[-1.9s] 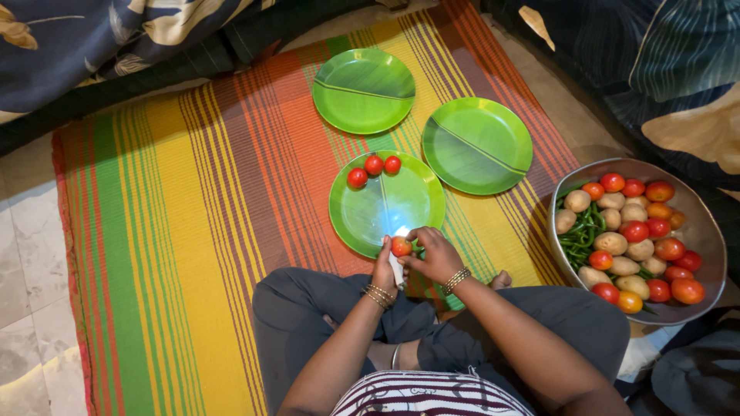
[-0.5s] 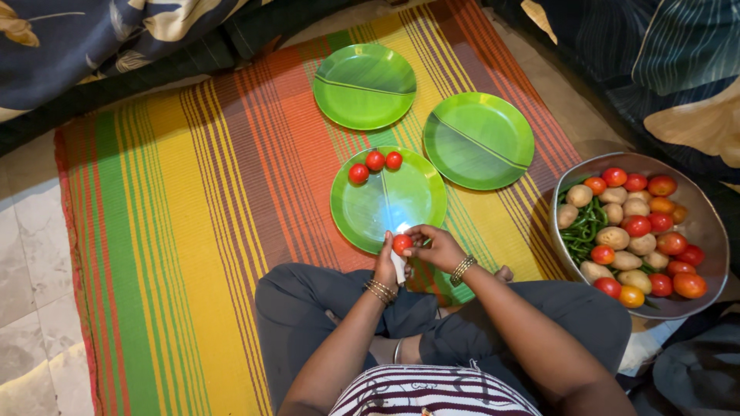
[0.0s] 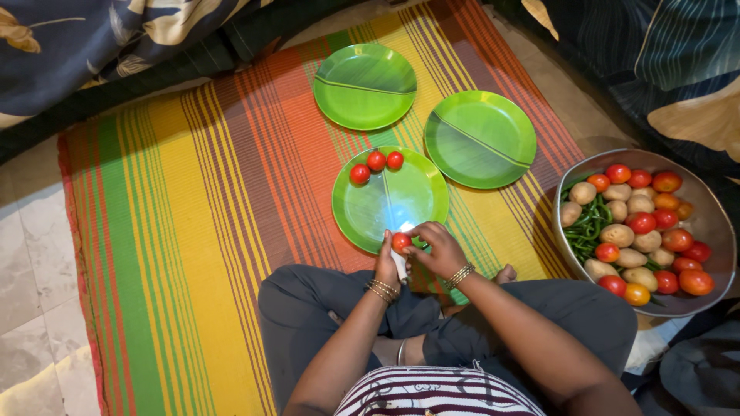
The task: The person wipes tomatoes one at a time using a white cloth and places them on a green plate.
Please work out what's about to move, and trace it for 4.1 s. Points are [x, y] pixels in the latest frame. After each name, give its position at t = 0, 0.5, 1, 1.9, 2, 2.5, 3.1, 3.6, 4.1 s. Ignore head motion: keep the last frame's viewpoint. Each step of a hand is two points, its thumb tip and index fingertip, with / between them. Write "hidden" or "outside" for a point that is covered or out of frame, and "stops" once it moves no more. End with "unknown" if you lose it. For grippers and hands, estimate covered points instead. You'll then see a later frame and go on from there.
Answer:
right hand: [407, 250]/[411, 236] [406, 256]/[411, 235] [409, 245]/[408, 238] [402, 255]/[406, 231] [401, 251]/[410, 229] [407, 246]/[411, 236] [408, 252]/[409, 239] [406, 253]/[410, 235] [404, 265]/[407, 240]

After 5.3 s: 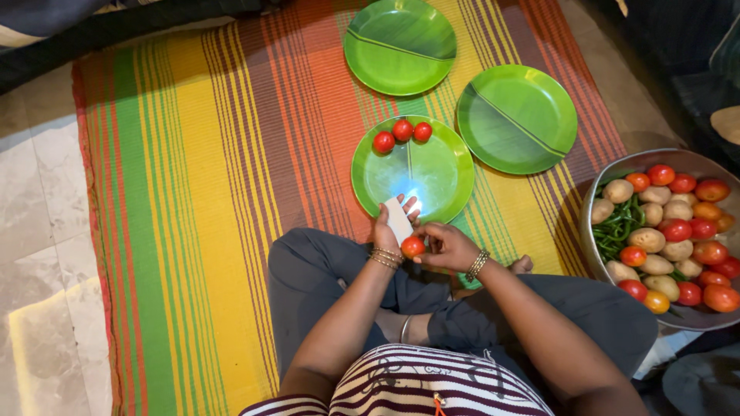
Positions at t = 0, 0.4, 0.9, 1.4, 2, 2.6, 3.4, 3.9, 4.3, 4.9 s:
white cloth: [397, 220] [411, 238] [411, 240] [414, 240] [414, 236] [415, 239] [415, 240] [412, 247] [416, 237] [412, 241]
red tomato: [413, 246] [411, 224] [415, 224] [420, 219] [420, 216] [419, 219] [421, 220] [417, 231] [422, 217] [415, 232]
left hand: [380, 203]/[403, 196] [390, 203]/[414, 199] [397, 205]/[417, 203] [407, 210]/[421, 218] [404, 206]/[422, 215] [400, 207]/[425, 216] [404, 208]/[422, 221] [402, 208]/[418, 215] [407, 208]/[423, 224] [404, 205]/[424, 208]
right hand: [418, 263]/[415, 235] [424, 225]/[421, 216] [415, 239]/[421, 211] [422, 236]/[427, 209] [426, 223]/[428, 206] [424, 228]/[422, 216] [422, 236]/[424, 208] [422, 247]/[412, 220] [427, 230]/[428, 207] [422, 249]/[415, 223]

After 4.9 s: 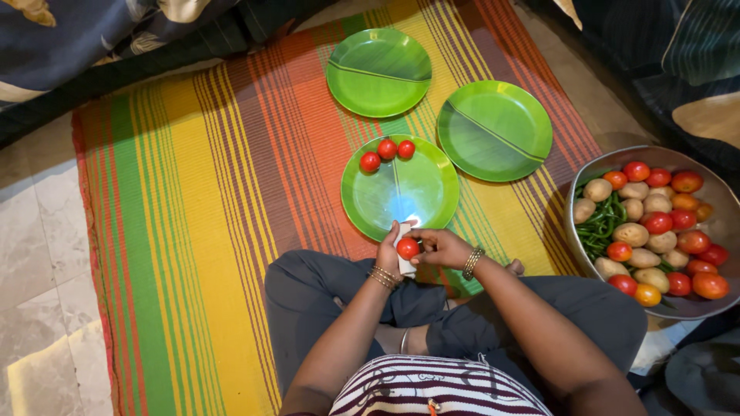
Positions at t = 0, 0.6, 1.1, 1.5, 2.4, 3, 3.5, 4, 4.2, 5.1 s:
white cloth: [405, 257] [388, 239] [390, 238] [418, 249] [399, 234] [414, 247] stops
red tomato: [407, 247] [406, 255] [406, 248] [421, 225] [410, 253] [426, 219] [417, 219] [412, 233] [417, 226] [422, 222]
left hand: [394, 222]/[414, 223] [371, 223]/[389, 216] [382, 222]/[391, 214] [411, 238]/[419, 225] [397, 235]/[394, 209] [414, 246]/[417, 215] [408, 238]/[408, 206] [405, 242]/[406, 206] [409, 248]/[411, 206] [410, 248]/[412, 208]
right hand: [415, 263]/[406, 238] [413, 271]/[402, 246] [414, 262]/[408, 238] [421, 242]/[425, 218] [415, 268]/[411, 247] [423, 235]/[433, 213] [418, 234]/[421, 207] [411, 248]/[414, 221] [416, 241]/[420, 215] [419, 235]/[426, 210]

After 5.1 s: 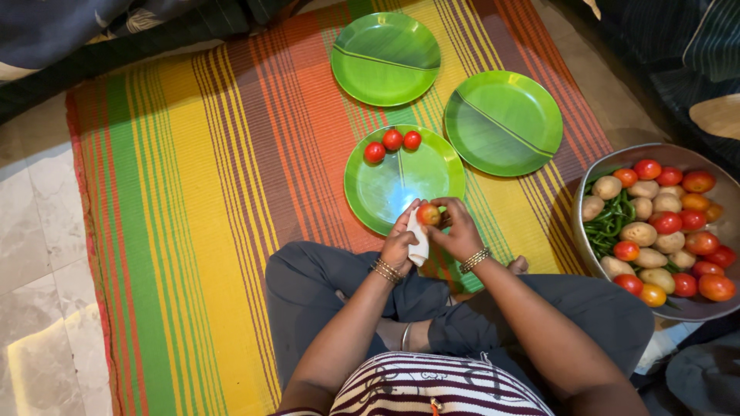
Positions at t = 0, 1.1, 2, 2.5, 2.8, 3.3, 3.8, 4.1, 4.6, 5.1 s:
white cloth: [417, 239] [420, 242] [418, 241] [415, 244] [422, 247] [433, 226] [444, 256] [449, 255] [444, 247] [438, 254]
red tomato: [429, 215] [431, 214] [428, 212] [418, 215] [420, 215] [423, 219] [434, 238] [437, 241] [388, 194] [367, 180]
left hand: [416, 241]/[419, 200] [417, 243]/[422, 203] [416, 241]/[420, 200] [414, 217]/[412, 200] [413, 216]/[413, 201] [411, 214]/[420, 216] [424, 227]/[436, 236] [427, 229]/[439, 249] [398, 196]/[386, 189] [375, 187]/[358, 175]
right hand: [426, 228]/[433, 203] [427, 229]/[431, 203] [428, 226]/[434, 204] [419, 236]/[430, 220] [419, 236]/[421, 233] [428, 225]/[430, 203] [434, 216]/[436, 225] [439, 211]/[440, 227] [429, 221]/[439, 229] [419, 232]/[430, 236]

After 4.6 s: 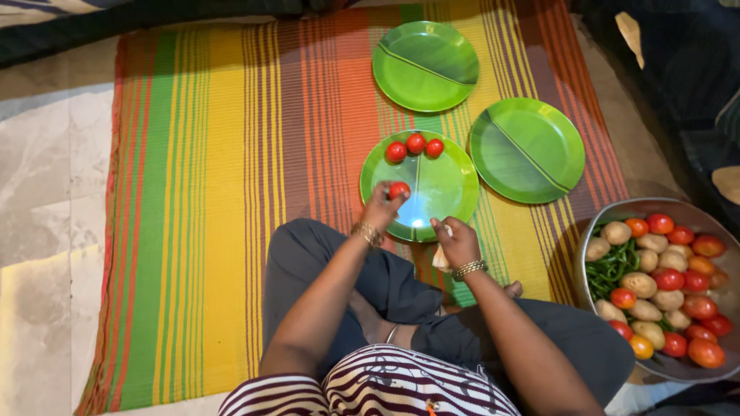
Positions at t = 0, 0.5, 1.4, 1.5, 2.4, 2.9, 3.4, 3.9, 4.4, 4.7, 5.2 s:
white cloth: [442, 251] [435, 257] [433, 258] [433, 259] [445, 244] [450, 239] [439, 225] [431, 231] [431, 234] stops
red tomato: [398, 191] [379, 174] [380, 166] [380, 166] [388, 164] stops
steel bowl of vegetables: [671, 289] [671, 289] [671, 289] [671, 289] [671, 289] [671, 289] [671, 289] [671, 289] [685, 276] stops
left hand: [407, 194]/[396, 185] [386, 182]/[371, 167] [384, 175]/[375, 159] [384, 176]/[376, 159] [438, 234]/[438, 225] [453, 249]/[446, 232] [444, 233]/[447, 229] [436, 234]/[440, 232] [435, 237]/[438, 236] stops
right hand: [432, 223]/[441, 233] [420, 232]/[431, 238] [419, 236]/[430, 240] [419, 237]/[429, 241] [453, 216]/[455, 213] [452, 230]/[455, 209] [442, 240]/[442, 211] [564, 196]/[576, 187] [593, 219]/[598, 220] [606, 229]/[613, 231] [608, 238]/[616, 244]

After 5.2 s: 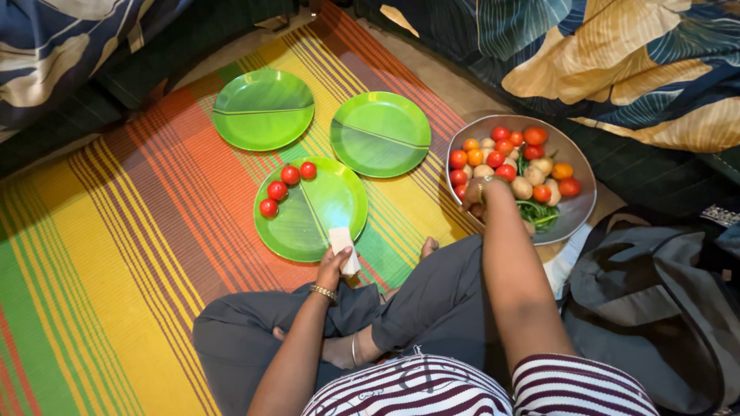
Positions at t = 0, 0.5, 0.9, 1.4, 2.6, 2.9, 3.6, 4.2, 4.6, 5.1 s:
white cloth: [343, 248] [340, 248] [335, 248] [335, 250] [326, 253] [327, 256] [328, 260] [319, 265] [326, 274] [327, 263]
orange-red tomato: hidden hidden hidden hidden [324, 235] [311, 241] [332, 261] [323, 259] [320, 261] [320, 251]
left hand: [348, 248]/[350, 245] [354, 254]/[348, 246] [337, 245]/[344, 248] [332, 246]/[343, 241] [321, 257]/[329, 237] [320, 254]/[330, 244] [337, 251]/[338, 239] [325, 249]/[333, 252] [313, 254]/[330, 256] [333, 252]/[339, 251]
right hand: [469, 177]/[478, 178] [455, 180]/[465, 182] [454, 181]/[464, 184] [452, 178]/[460, 185] [339, 253]/[331, 220] [331, 254]/[327, 230] [345, 256]/[343, 257] [337, 266]/[330, 250] [335, 278]/[327, 250] [335, 269]/[323, 243]

